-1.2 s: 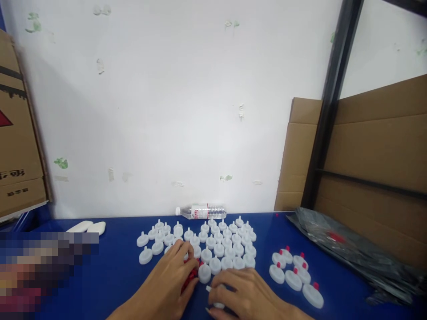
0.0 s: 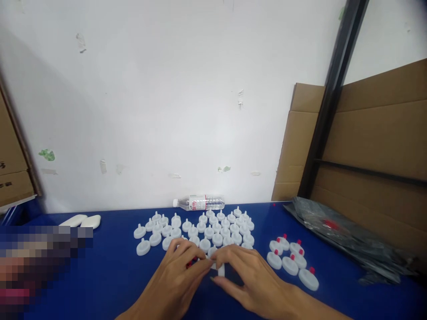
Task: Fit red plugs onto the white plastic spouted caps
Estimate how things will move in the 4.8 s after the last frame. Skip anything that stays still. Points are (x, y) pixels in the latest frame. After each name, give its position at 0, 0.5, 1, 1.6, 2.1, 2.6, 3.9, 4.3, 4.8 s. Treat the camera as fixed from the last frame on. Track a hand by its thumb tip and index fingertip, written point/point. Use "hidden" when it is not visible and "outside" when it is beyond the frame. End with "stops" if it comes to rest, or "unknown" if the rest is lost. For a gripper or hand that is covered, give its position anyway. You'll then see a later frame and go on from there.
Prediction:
white plastic spouted cap: (220, 268) (218, 261) (216, 271) (226, 255) (252, 217) (257, 233) stops
small red plug: hidden (206, 265) (214, 265) (226, 265) hidden hidden (259, 228) stops
left hand: (199, 264)/(215, 270) (204, 264)/(214, 263) (215, 283)/(215, 292) (204, 268)/(212, 273) (200, 265)/(212, 255) (197, 262)/(206, 268) (186, 272)/(205, 254) (195, 266)/(203, 269) (202, 267)/(209, 272)
right hand: (218, 282)/(215, 270) (220, 278)/(221, 271) (215, 298)/(208, 266) (225, 267)/(219, 257) (248, 211)/(249, 211) (253, 220)/(257, 230) (224, 267)/(220, 258) (224, 266)/(219, 258) (222, 269)/(215, 259)

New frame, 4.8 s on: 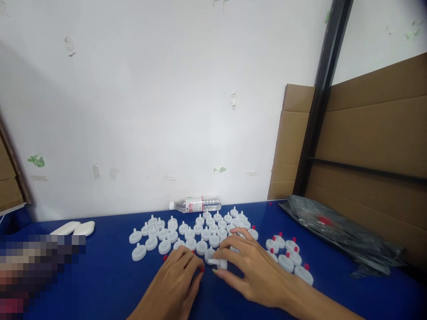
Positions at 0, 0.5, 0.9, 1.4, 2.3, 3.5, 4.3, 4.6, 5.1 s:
white plastic spouted cap: (221, 263) (220, 269) (219, 267) (220, 264) (219, 276) (258, 219) (266, 227) stops
small red plug: (202, 268) (203, 266) (204, 265) (205, 264) (206, 273) (254, 214) hidden hidden hidden
white plastic spouted cap: hidden hidden hidden hidden hidden (245, 239) (245, 239) (245, 239) (244, 217)
left hand: (198, 270)/(206, 275) (201, 271)/(214, 274) (199, 267)/(209, 269) (200, 269)/(210, 268) (203, 274)/(208, 282) (191, 272)/(195, 278) (184, 270)/(188, 279) (185, 268)/(191, 273) (189, 259)/(200, 262)
right hand: (218, 271)/(211, 262) (215, 280)/(209, 268) (217, 275)/(210, 263) (217, 272)/(213, 262) (216, 292)/(211, 273) (254, 215)/(256, 218) (260, 211)/(267, 220) (245, 225)/(247, 227) (245, 218)/(241, 217)

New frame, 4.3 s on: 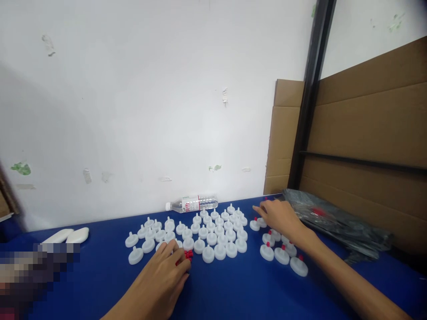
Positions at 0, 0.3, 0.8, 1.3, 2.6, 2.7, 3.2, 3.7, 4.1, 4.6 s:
white plastic spouted cap: (242, 235) (242, 235) (239, 214) (216, 263) (214, 277) (214, 280) (211, 284) (239, 211) (245, 216) (244, 233)
small red plug: hidden hidden hidden hidden (199, 277) (199, 280) (196, 284) (231, 209) (238, 215) hidden
left hand: (182, 270)/(186, 279) (183, 268)/(189, 272) (186, 259)/(197, 261) (198, 266)/(207, 263) (202, 275)/(199, 289) (202, 280)/(198, 297) (201, 286)/(202, 300) (187, 257)/(194, 259) (187, 262)/(193, 269) (185, 261)/(191, 268)
right hand: (256, 207)/(263, 215) (241, 221)/(243, 224) (240, 214)/(237, 214) (216, 270)/(209, 265) (215, 294)/(208, 276) (215, 295)/(208, 279) (215, 293)/(204, 284) (241, 216)/(235, 209) (241, 215)/(241, 214) (240, 220)/(244, 226)

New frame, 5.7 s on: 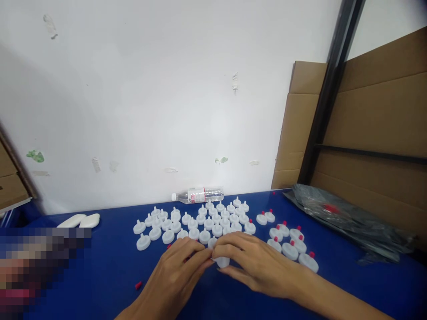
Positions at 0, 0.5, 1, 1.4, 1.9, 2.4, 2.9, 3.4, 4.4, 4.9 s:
white plastic spouted cap: (222, 259) (220, 252) (219, 258) (217, 260) (248, 200) (254, 206) hidden hidden hidden (252, 215)
small red plug: hidden hidden (207, 256) (207, 259) (244, 191) (253, 198) hidden hidden hidden (253, 208)
white plastic spouted cap: hidden hidden hidden hidden hidden hidden hidden hidden (235, 224) (222, 255)
left hand: (206, 260)/(216, 255) (203, 256)/(215, 251) (207, 257)/(211, 264) (207, 259)/(209, 275) (197, 245)/(205, 229) (196, 245)/(204, 237) (193, 244)/(197, 239) (192, 246)/(198, 244) (198, 244)/(205, 245) (205, 253)/(216, 250)
right hand: (223, 270)/(210, 257) (223, 266)/(216, 253) (223, 268)/(220, 268) (225, 270)/(217, 274) (246, 206)/(237, 197) (253, 207)/(247, 202) (248, 208)/(252, 223) (245, 206)/(239, 203) (236, 229)/(227, 223) (225, 267)/(213, 255)

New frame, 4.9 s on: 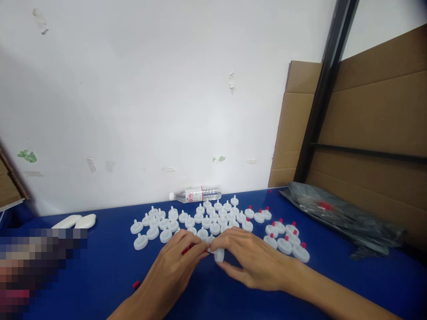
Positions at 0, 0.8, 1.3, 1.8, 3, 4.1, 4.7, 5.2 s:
white plastic spouted cap: (219, 253) (219, 262) (224, 256) (257, 186) (245, 206) hidden (244, 205) (244, 205)
small red plug: hidden (205, 261) (212, 258) (251, 188) (246, 200) hidden (245, 199) (245, 199)
white plastic spouted cap: hidden hidden hidden hidden hidden (230, 205) (206, 252) (207, 247)
left hand: (202, 252)/(213, 248) (203, 259)/(209, 278) (208, 260)/(217, 269) (186, 243)/(197, 244) (193, 252)/(198, 248) (198, 257)/(206, 261) (192, 248)/(205, 237) (191, 247)/(205, 245)
right hand: (222, 264)/(210, 253) (222, 277)/(216, 266) (228, 267)/(217, 260) (255, 189)/(252, 187) (249, 197)/(248, 205) (230, 210)/(222, 201) (214, 256)/(197, 253) (214, 255)/(197, 243)

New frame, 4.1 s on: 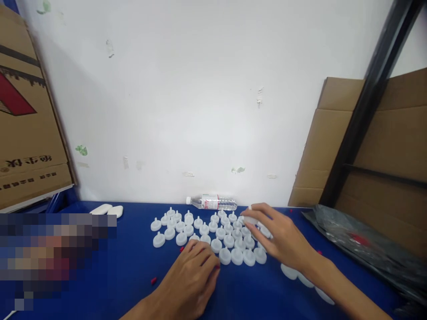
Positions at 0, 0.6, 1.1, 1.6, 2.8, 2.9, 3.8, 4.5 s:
white plastic spouted cap: (250, 220) (226, 264) (227, 259) (227, 266) (241, 237) (257, 222) (277, 229) hidden
small red plug: hidden hidden hidden (217, 263) (235, 232) (252, 213) (274, 226) hidden
left hand: (215, 267)/(222, 273) (210, 256)/(224, 248) (209, 256)/(223, 256) (208, 261)/(216, 273) (211, 259)/(213, 273) (208, 256)/(211, 266) (205, 257)/(207, 262) (206, 261)/(210, 260)
right hand: (250, 225)/(242, 214) (231, 270)/(216, 263) (232, 269)/(217, 253) (235, 273)/(220, 267) (244, 248)/(234, 240) (256, 230)/(247, 224) (273, 232)/(270, 234) (256, 233)/(252, 235)

